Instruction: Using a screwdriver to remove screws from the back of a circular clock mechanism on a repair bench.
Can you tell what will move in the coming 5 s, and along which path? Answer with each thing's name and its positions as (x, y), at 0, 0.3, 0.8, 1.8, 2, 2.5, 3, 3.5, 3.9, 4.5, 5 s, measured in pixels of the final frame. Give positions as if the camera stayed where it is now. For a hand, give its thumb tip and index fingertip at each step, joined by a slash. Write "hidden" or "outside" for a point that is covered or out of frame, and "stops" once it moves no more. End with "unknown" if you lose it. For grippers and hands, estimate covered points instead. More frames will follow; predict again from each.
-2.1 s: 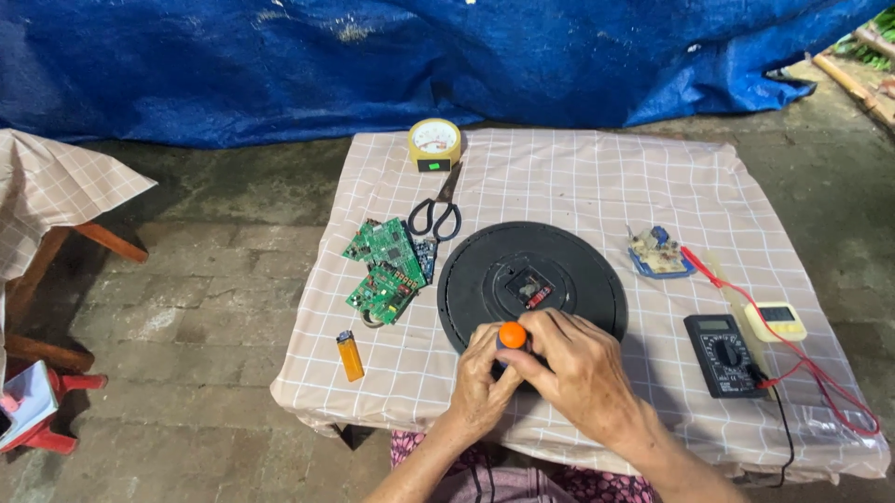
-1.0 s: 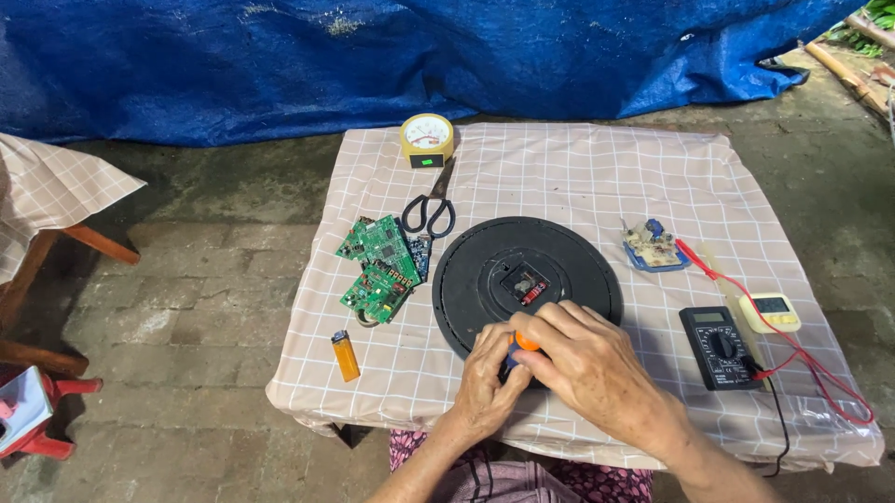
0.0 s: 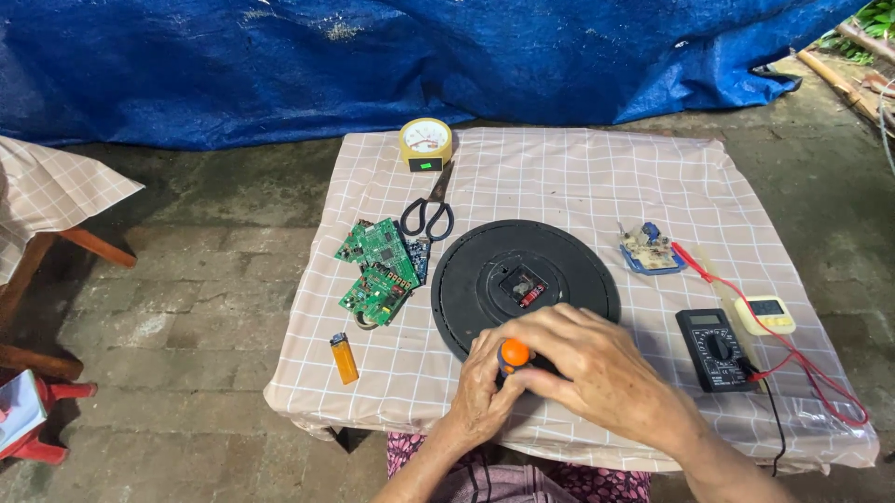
blue screwdriver with orange cap: (512, 361) (507, 355) (508, 349) (528, 345) (540, 340) (563, 343) (565, 346) (545, 348) (563, 350) stops
round black clock: (524, 292) (525, 292) (525, 295) (524, 301) (527, 303) (541, 303) (546, 304) (548, 305) (546, 305) stops
left hand: (522, 375)/(528, 352) (519, 364)/(526, 346) (521, 371)/(519, 336) (430, 315)/(425, 312) (434, 314)/(433, 314) (450, 319)/(447, 320) (474, 330)/(454, 305) (551, 368)/(556, 341) (563, 369)/(554, 352) (568, 375)/(563, 351) (571, 371)/(565, 352)
right hand: (516, 375)/(506, 336) (517, 359)/(495, 335) (501, 370)/(497, 317) (538, 356)/(520, 318) (547, 349)/(534, 309) (568, 353)/(558, 312) (569, 356)/(559, 315) (554, 359)/(535, 323) (534, 350)/(582, 341) (548, 362)/(595, 345) (551, 366)/(586, 343)

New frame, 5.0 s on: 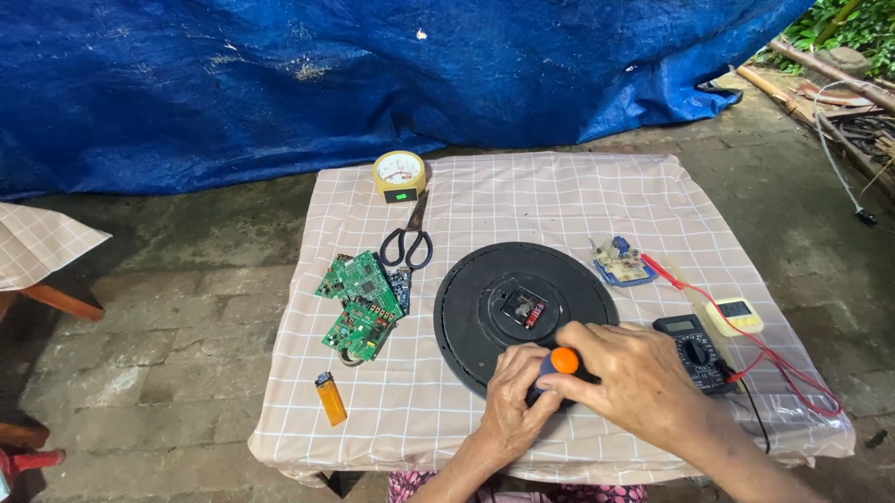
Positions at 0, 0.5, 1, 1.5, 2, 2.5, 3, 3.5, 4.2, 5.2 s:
blue screwdriver with orange cap: (555, 367) (557, 365) (551, 371) (543, 378) (544, 387) (550, 384) (550, 377) (546, 366) (547, 378) (540, 383)
right hand: (541, 381)/(572, 356) (540, 374)/(581, 356) (541, 380)/(578, 366) (538, 383)/(553, 367) (551, 397)/(538, 369) (566, 391)/(539, 376) (535, 408)/(547, 349) (525, 381)/(566, 364) (529, 404)/(541, 353) (539, 385)/(550, 376)

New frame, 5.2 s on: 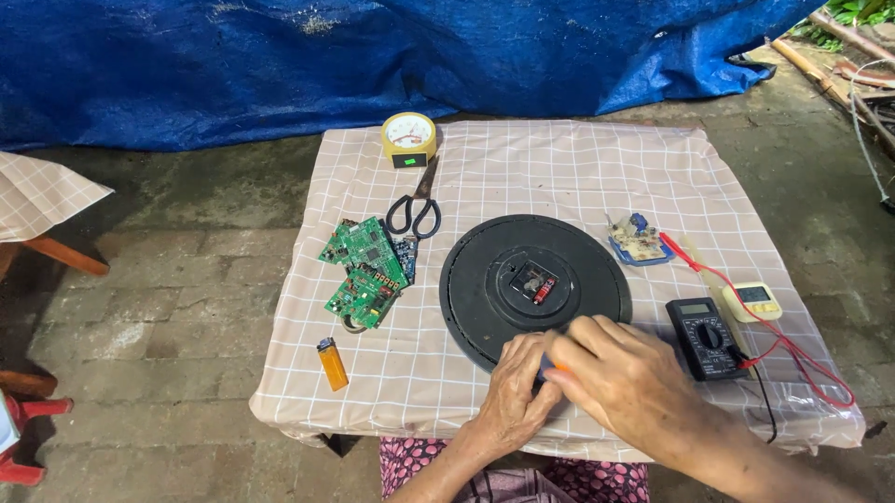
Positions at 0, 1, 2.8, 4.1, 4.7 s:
blue screwdriver with orange cap: (550, 365) (557, 356) (546, 363) (556, 355) (568, 343)
left hand: (558, 376)/(559, 338) (558, 375)/(557, 355) (555, 370)/(557, 352) outside (567, 369)/(564, 351)
right hand: (548, 367)/(561, 357) (553, 377)/(549, 328) (549, 364)/(551, 347) (566, 355)/(546, 346) (552, 356)/(582, 329)

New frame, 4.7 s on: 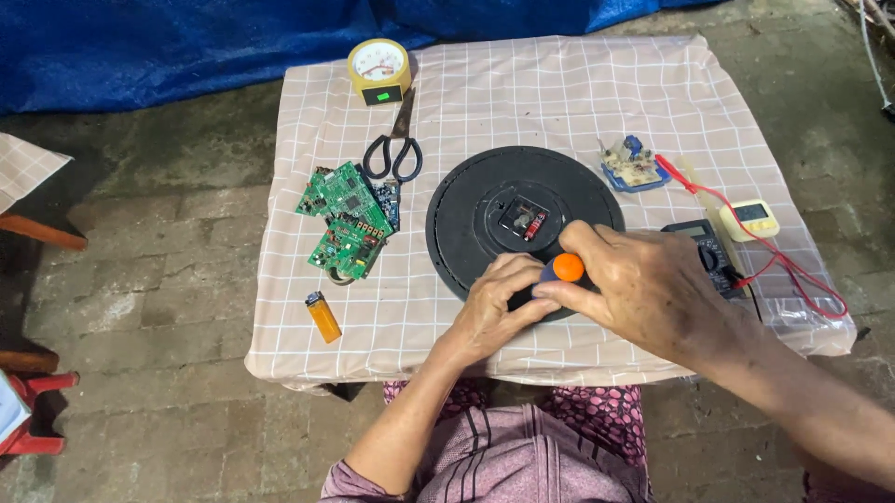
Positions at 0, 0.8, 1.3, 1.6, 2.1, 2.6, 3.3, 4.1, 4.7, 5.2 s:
blue screwdriver with orange cap: (557, 275) (549, 265) (564, 279) (551, 289) (542, 256) (551, 277) (582, 273) (550, 291) (559, 283) (559, 281)
left hand: (557, 302)/(554, 284) (558, 293)/(556, 271) (571, 298)/(563, 279) (574, 294)/(564, 281) (550, 285)/(540, 281) (551, 302)/(539, 304) (562, 305)/(559, 299) (560, 308)/(554, 291) (560, 308)/(559, 286) (559, 308)/(555, 284)
right hand: (541, 291)/(571, 260) (558, 273)/(549, 244) (564, 286)/(549, 251) (561, 236)/(554, 201) (565, 214)/(509, 199) (535, 286)/(500, 282) (608, 282)/(554, 277) (550, 297)/(542, 266) (556, 294)/(577, 271) (556, 296)/(557, 262)

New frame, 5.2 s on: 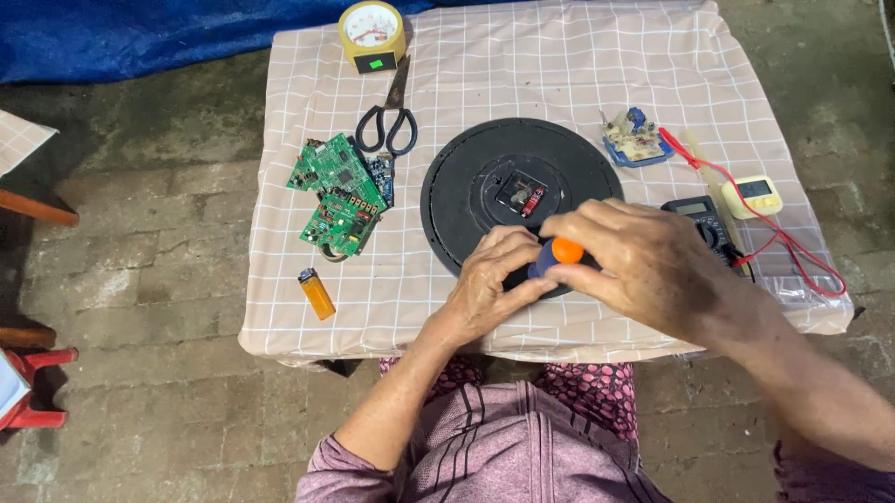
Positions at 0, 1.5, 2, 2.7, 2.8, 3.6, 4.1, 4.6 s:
blue screwdriver with orange cap: (554, 257) (550, 244) (557, 242) (545, 240) (543, 241) (561, 238) (552, 249) (552, 250)
left hand: (554, 286)/(551, 261) (550, 269)/(542, 257) (551, 276)/(542, 260) (549, 270)/(537, 252) (550, 267)/(545, 256) (561, 268)/(554, 254) stops
right hand: (550, 273)/(553, 238) (547, 247)/(534, 219) (532, 240)/(574, 222) (538, 244)/(559, 225) (541, 244)/(543, 221) (550, 241)/(564, 217) (542, 251)/(550, 228) (542, 251)/(544, 233)

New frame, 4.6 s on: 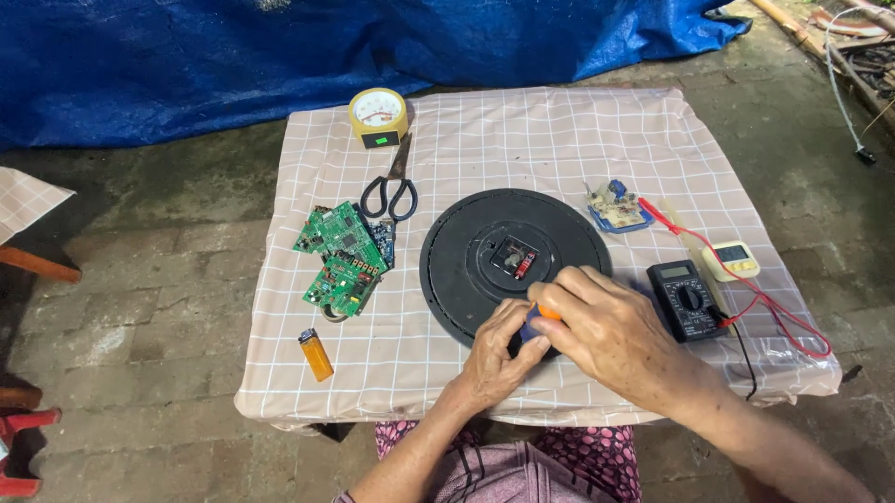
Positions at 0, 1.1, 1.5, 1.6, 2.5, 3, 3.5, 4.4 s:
right hand: (530, 321)/(531, 304) (543, 324)/(537, 297) (540, 334)/(533, 307) (538, 331)/(547, 305) (540, 333)/(543, 296) (527, 326)/(542, 300) (530, 326)/(536, 306) (527, 339)/(525, 319)

